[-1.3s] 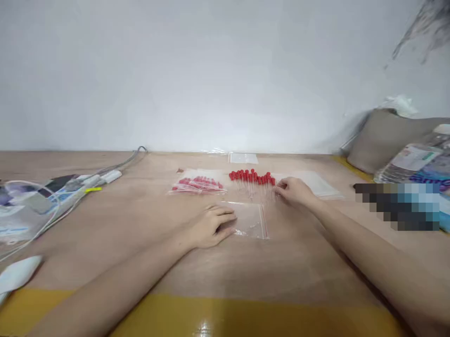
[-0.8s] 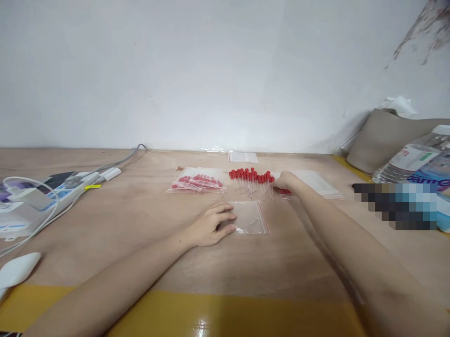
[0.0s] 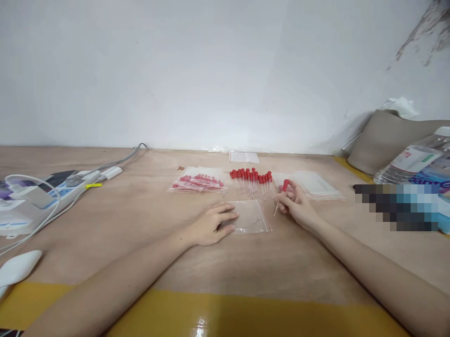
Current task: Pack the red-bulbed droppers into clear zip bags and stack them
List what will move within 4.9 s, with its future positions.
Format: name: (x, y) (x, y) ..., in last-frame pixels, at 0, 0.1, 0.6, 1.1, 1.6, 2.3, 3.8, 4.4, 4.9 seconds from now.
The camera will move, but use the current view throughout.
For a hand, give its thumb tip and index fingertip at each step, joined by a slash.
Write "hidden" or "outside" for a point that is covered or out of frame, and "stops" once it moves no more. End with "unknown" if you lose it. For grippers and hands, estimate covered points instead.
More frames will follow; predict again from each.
red-bulbed dropper: (282, 195) (283, 194) (275, 200) (265, 211) (249, 222) (248, 227) stops
red-bulbed dropper: hidden hidden hidden hidden hidden (271, 183) (274, 201) (250, 220) (245, 221)
right hand: (278, 194)/(284, 182) (277, 194)/(286, 183) (275, 195)/(278, 192) (269, 215)/(270, 211) (261, 216)/(261, 226) (265, 213)/(265, 213) (276, 197)/(283, 195) (261, 218)/(262, 218) (272, 184)/(274, 180)

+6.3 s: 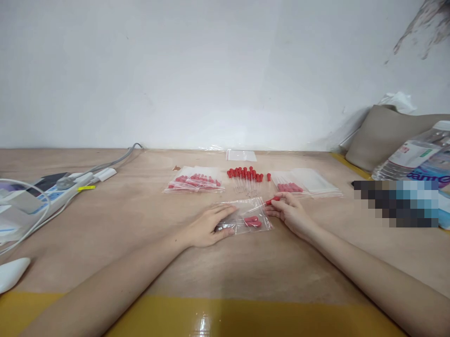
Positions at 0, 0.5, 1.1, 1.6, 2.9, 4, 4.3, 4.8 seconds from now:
red-bulbed dropper: (265, 204) (243, 217) (242, 216) (242, 216) hidden hidden hidden hidden
red-bulbed dropper: (269, 183) (269, 183) (275, 187) (281, 190) (242, 215) (242, 213) (242, 213) hidden
red-bulbed dropper: hidden hidden hidden hidden (257, 183) (274, 194) (259, 202) (244, 208)
left hand: (234, 232)/(241, 208) (235, 231)/(241, 207) (233, 232)/(239, 213) (234, 231)/(240, 213) (234, 233)/(242, 211) (234, 233)/(239, 210) (232, 233)/(236, 199) (233, 232)/(237, 200)
right hand: (270, 201)/(276, 197) (257, 211)/(254, 214) unknown

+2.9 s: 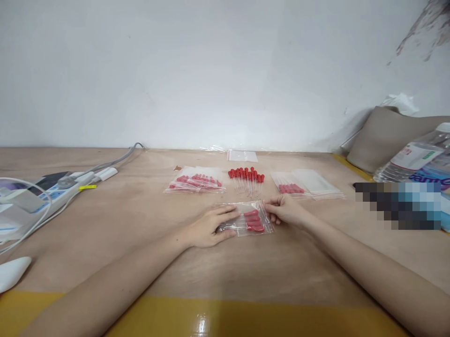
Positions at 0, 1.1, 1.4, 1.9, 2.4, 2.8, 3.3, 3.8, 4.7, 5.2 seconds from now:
clear zip bag: (248, 218) (250, 219) (247, 217) (248, 217) (248, 218) (249, 216) (295, 185) (289, 183) stops
clear zip bag: hidden hidden hidden (316, 182) (316, 182) (316, 182) (316, 182) (315, 182) (243, 221) (242, 222)
red-bulbed dropper: (258, 183) (276, 195) (260, 203) (245, 209) (241, 210) hidden hidden hidden hidden hidden
left hand: (235, 234)/(243, 212) (235, 233)/(240, 211) (233, 234)/(238, 200) (234, 233)/(239, 201) (234, 233)/(241, 209) (234, 233)/(242, 207) (234, 230)/(237, 198) unknown
right hand: (260, 207)/(263, 212) (284, 184)/(288, 187) (268, 199)/(272, 199) (257, 204)/(260, 203) (261, 209)/(259, 212) (255, 208)/(259, 211) (300, 175)/(302, 180) (310, 185)/(321, 188) (253, 200)/(255, 201) (261, 181)/(261, 179)

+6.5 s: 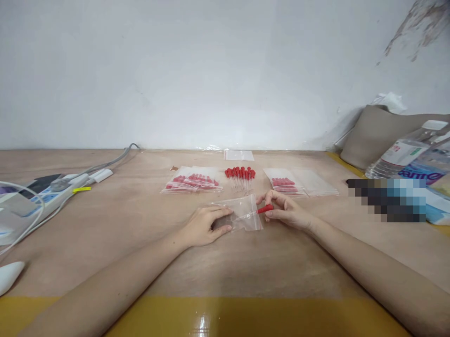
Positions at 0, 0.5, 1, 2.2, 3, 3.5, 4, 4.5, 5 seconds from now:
red-bulbed dropper: (257, 212) (253, 213) (246, 218) (246, 222) (246, 222) (246, 222) hidden hidden hidden
red-bulbed dropper: hidden hidden (253, 179) (252, 175) (275, 195) (252, 213) (244, 218) (244, 218) hidden
red-bulbed dropper: hidden hidden hidden hidden hidden hidden hidden (251, 176) (266, 173)
left hand: (231, 227)/(236, 211) (231, 226)/(238, 214) (230, 228)/(237, 213) (228, 227)/(239, 221) (227, 227)/(238, 220) (228, 228)/(237, 207) (228, 228)/(238, 215) stops
right hand: (267, 215)/(270, 207) (263, 215)/(267, 209) (260, 215)/(254, 214) (250, 173)/(250, 175) (280, 184)/(286, 184) (262, 213)/(264, 207) (260, 208)/(266, 215) (252, 183)/(251, 185) (261, 179)/(264, 183)

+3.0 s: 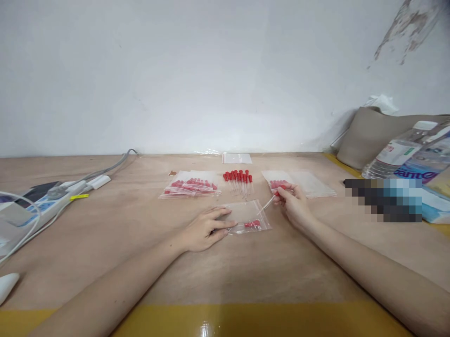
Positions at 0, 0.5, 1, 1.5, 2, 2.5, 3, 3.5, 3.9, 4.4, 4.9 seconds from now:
red-bulbed dropper: (274, 198) (251, 217) (242, 222) (242, 222) hidden hidden hidden hidden hidden hidden hidden
red-bulbed dropper: hidden hidden hidden (249, 179) (264, 175) (286, 191) (273, 199) (265, 206) (249, 217) (243, 218) (243, 218)
red-bulbed dropper: hidden hidden hidden hidden (251, 182) (251, 182) (251, 182) (251, 182) (251, 182) (251, 182) (264, 186)
left hand: (226, 231)/(237, 224) (227, 232)/(236, 211) (227, 233)/(237, 219) (228, 234)/(237, 221) (229, 234)/(238, 220) (228, 233)/(237, 220) (229, 234)/(238, 220) (229, 234)/(237, 212) (229, 234)/(236, 212) (228, 234)/(239, 222) (229, 235)/(237, 218)
right hand: (277, 187)/(284, 187) (261, 216)/(263, 209) (259, 211)/(265, 218) (250, 186)/(249, 187) (259, 181)/(262, 186) (268, 196)/(276, 187) (272, 193)/(276, 193) (270, 199)/(277, 198) (258, 214)/(259, 213) (261, 187)/(260, 184) unknown

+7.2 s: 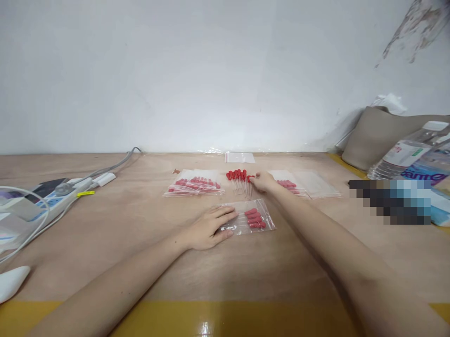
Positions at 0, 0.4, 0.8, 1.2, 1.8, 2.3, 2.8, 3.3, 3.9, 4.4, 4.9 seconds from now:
clear zip bag: (250, 217) (250, 217) (251, 216) (250, 217) (251, 217) (249, 219) (249, 218) (249, 217) (250, 217) (288, 175) (279, 183)
red-bulbed dropper: (252, 182) (261, 181) (272, 197) (250, 211) (246, 212) (244, 211) hidden hidden hidden hidden hidden
left hand: (232, 233)/(241, 214) (233, 233)/(240, 214) (232, 233)/(241, 215) (232, 233)/(241, 214) (231, 233)/(241, 213) (231, 233)/(241, 213) (232, 234)/(241, 214) (232, 233)/(240, 213) (232, 234)/(242, 213) (232, 231)/(236, 201) (232, 232)/(237, 204)
right hand: (251, 179)/(253, 181) (265, 168)/(267, 168) (278, 187)/(284, 190) (262, 210)/(264, 205) (256, 211)/(261, 208) (256, 209)/(253, 215) (263, 220)/(259, 217) (266, 228)/(261, 219) (259, 208)/(264, 212) (292, 171)/(296, 173) (293, 178)/(301, 191)

